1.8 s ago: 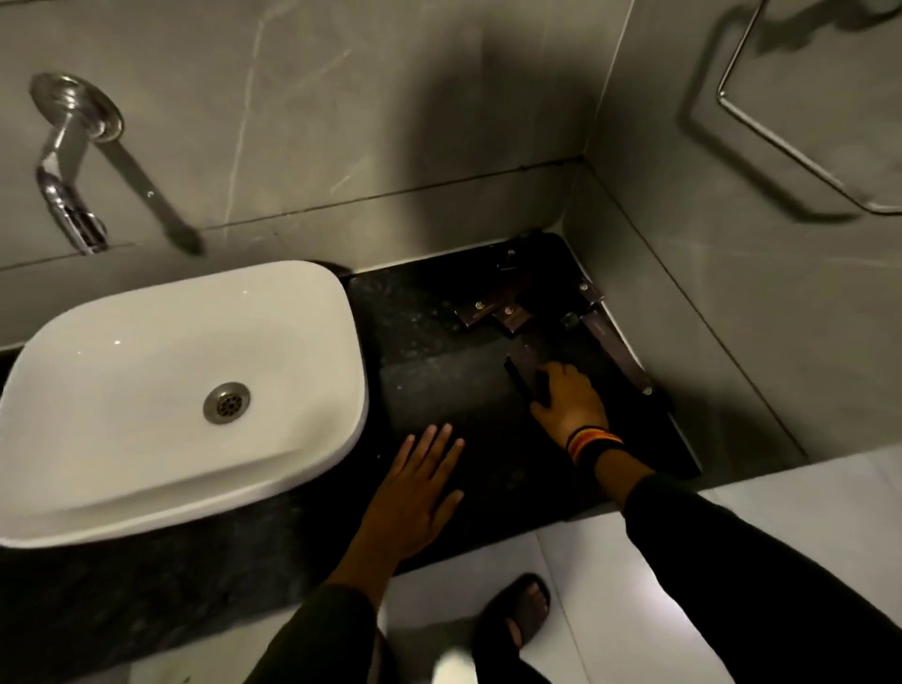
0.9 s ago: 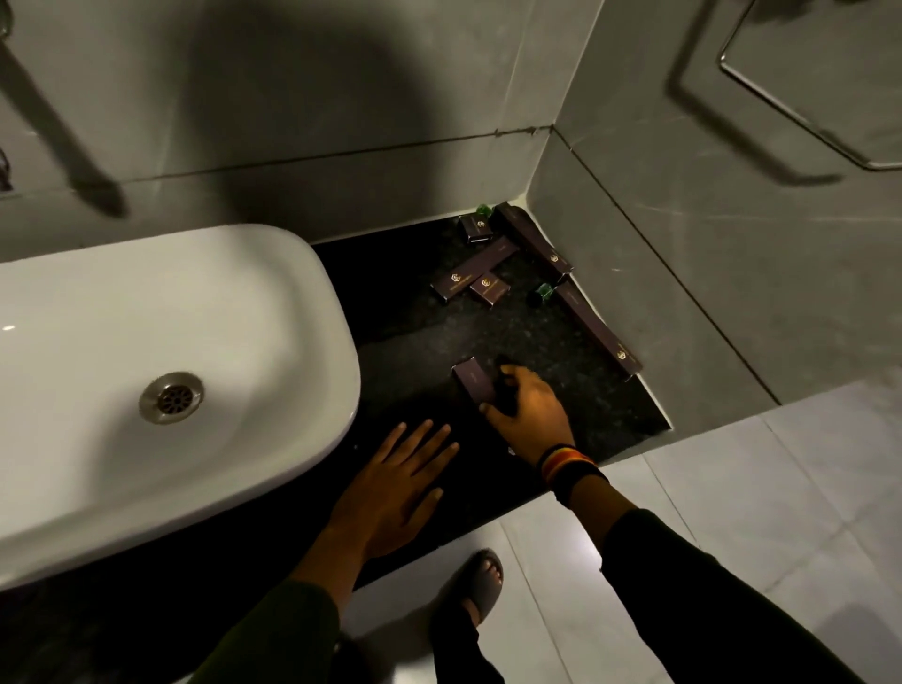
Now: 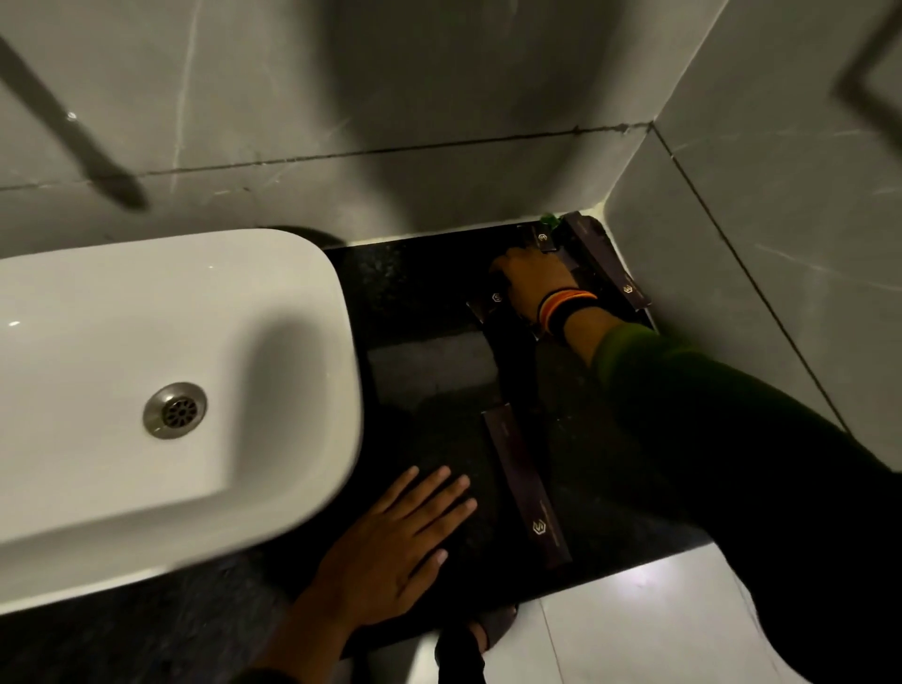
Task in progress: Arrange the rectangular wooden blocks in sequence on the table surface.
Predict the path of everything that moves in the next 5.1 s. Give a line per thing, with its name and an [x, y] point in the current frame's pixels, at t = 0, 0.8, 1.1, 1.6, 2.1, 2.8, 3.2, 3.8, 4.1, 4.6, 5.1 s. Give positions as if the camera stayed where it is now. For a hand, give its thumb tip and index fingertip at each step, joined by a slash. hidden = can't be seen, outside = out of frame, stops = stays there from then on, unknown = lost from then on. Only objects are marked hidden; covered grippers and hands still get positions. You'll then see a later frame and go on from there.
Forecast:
long brown rectangular block: [499, 293] [486, 287] [530, 301] [562, 441] [552, 460] [556, 460] [556, 462] [563, 476] stops
long brown rectangular block: [666, 373] [666, 373] [666, 373] [666, 373] [666, 373] [666, 373] [666, 373] [658, 373] [608, 438] [604, 465] [604, 465]
right hand: [514, 283]/[500, 270] [482, 268]/[528, 265] [503, 263]/[562, 259] [552, 476]/[583, 442] [553, 489]/[577, 458] [552, 502]/[575, 450] [553, 508]/[577, 454] [651, 417]/[677, 387] [603, 477]/[625, 440] [624, 415]/[648, 401] [608, 295]/[622, 276]

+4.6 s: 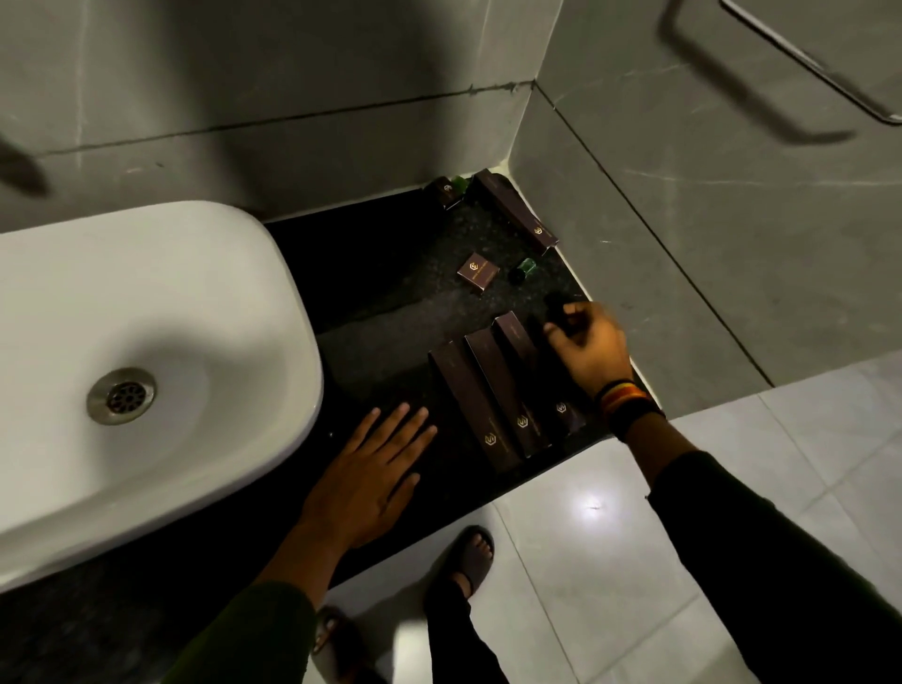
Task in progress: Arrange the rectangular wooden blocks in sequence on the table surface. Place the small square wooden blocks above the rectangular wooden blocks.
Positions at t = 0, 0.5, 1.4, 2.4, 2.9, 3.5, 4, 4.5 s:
long brown rectangular block: [516, 212] [509, 201] [562, 356] [532, 319] stops
small brown square block: [478, 272] [478, 272] [478, 272] [427, 283] [420, 316] stops
small brown square block: [444, 193] [444, 193] [444, 193] [444, 193] [444, 193] [435, 197] [460, 272] [458, 307]
right hand: [548, 328]/[565, 315] [522, 238]/[532, 220] [565, 396]/[577, 371] [411, 300]/[437, 269] [412, 260]/[442, 252] [427, 205]/[436, 188] [466, 291]/[445, 240] [480, 302]/[457, 251]

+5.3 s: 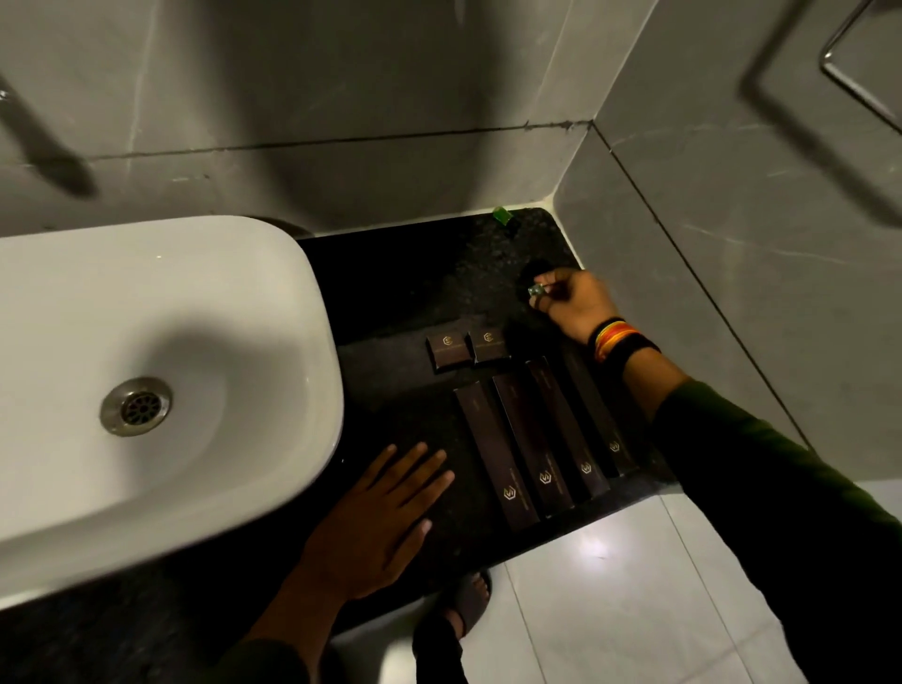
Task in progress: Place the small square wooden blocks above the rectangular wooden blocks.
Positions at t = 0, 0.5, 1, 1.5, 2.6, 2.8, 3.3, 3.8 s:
small dark green bottle: [538, 292] [525, 328] [524, 332] stops
small dark green bottle: [503, 217] [503, 217] [503, 217] [503, 217] [516, 245] [518, 250] [559, 279] [556, 319]
right hand: [530, 305]/[533, 291] [524, 343]/[518, 329] [497, 357]/[480, 330] [520, 277]/[512, 251] [508, 255]/[511, 230] [509, 267]/[523, 238] [558, 288]/[555, 274] [554, 327]/[544, 322]

